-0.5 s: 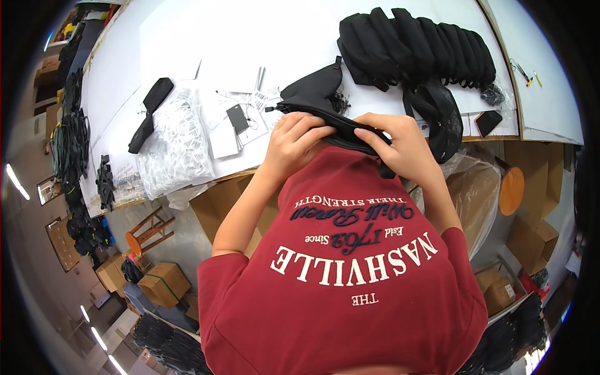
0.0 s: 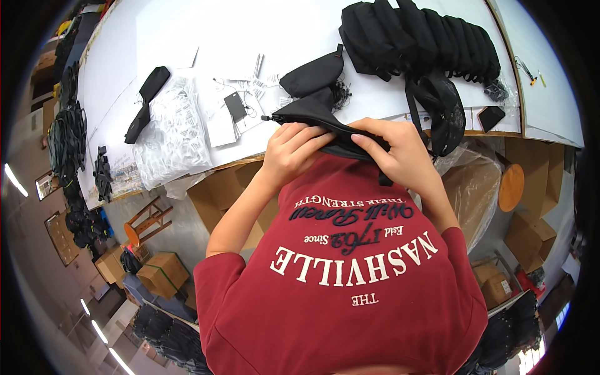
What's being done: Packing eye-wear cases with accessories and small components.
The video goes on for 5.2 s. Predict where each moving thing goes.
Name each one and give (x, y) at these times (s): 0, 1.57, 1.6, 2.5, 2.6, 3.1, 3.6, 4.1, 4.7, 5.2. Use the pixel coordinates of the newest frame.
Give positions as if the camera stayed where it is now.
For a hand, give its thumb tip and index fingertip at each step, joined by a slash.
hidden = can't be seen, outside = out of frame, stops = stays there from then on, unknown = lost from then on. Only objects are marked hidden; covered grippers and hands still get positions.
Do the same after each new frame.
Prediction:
black zippered eyewear pouch: (334, 137) (316, 165) (315, 165) (318, 151) (319, 149) (334, 138) (339, 103) (306, 81) (316, 66) (304, 72)
grey and white hang tag: hidden (336, 81) (335, 81) (364, 61) (355, 55) hidden hidden hidden hidden hidden
left hand: (319, 146)/(327, 135) (313, 171)/(308, 166) (313, 171)/(308, 166) (317, 171)/(306, 160) (314, 164)/(306, 153) (320, 128)/(317, 124) (269, 90)/(261, 92) (278, 83)/(277, 63) (302, 60)/(300, 50) (293, 60)/(291, 51)
right hand: (358, 138)/(353, 129) (346, 75)/(340, 89) (345, 75)/(340, 90) (369, 56)/(365, 68) (362, 50)/(361, 67) (346, 138)/(360, 130) (360, 121)/(370, 114) (335, 107)/(340, 94) (380, 81)/(378, 99) (355, 127)/(349, 69)

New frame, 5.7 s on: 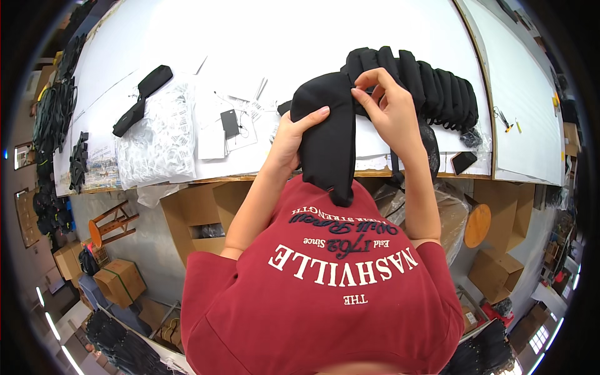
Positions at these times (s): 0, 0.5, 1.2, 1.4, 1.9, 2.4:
black zippered eyewear pouch: (326, 134) (305, 114) (303, 121) (316, 118) (323, 145) (421, 83)
left hand: (328, 111)/(329, 104) (295, 89)/(307, 92) (281, 101)/(300, 101) (282, 121)/(266, 105) (289, 128)/(294, 125) (279, 154)/(270, 145)
right hand: (356, 92)/(361, 84) (339, 141)/(341, 136) (333, 152)/(310, 128) (339, 135)/(339, 101) (367, 149)/(360, 132) (427, 108)/(430, 93)

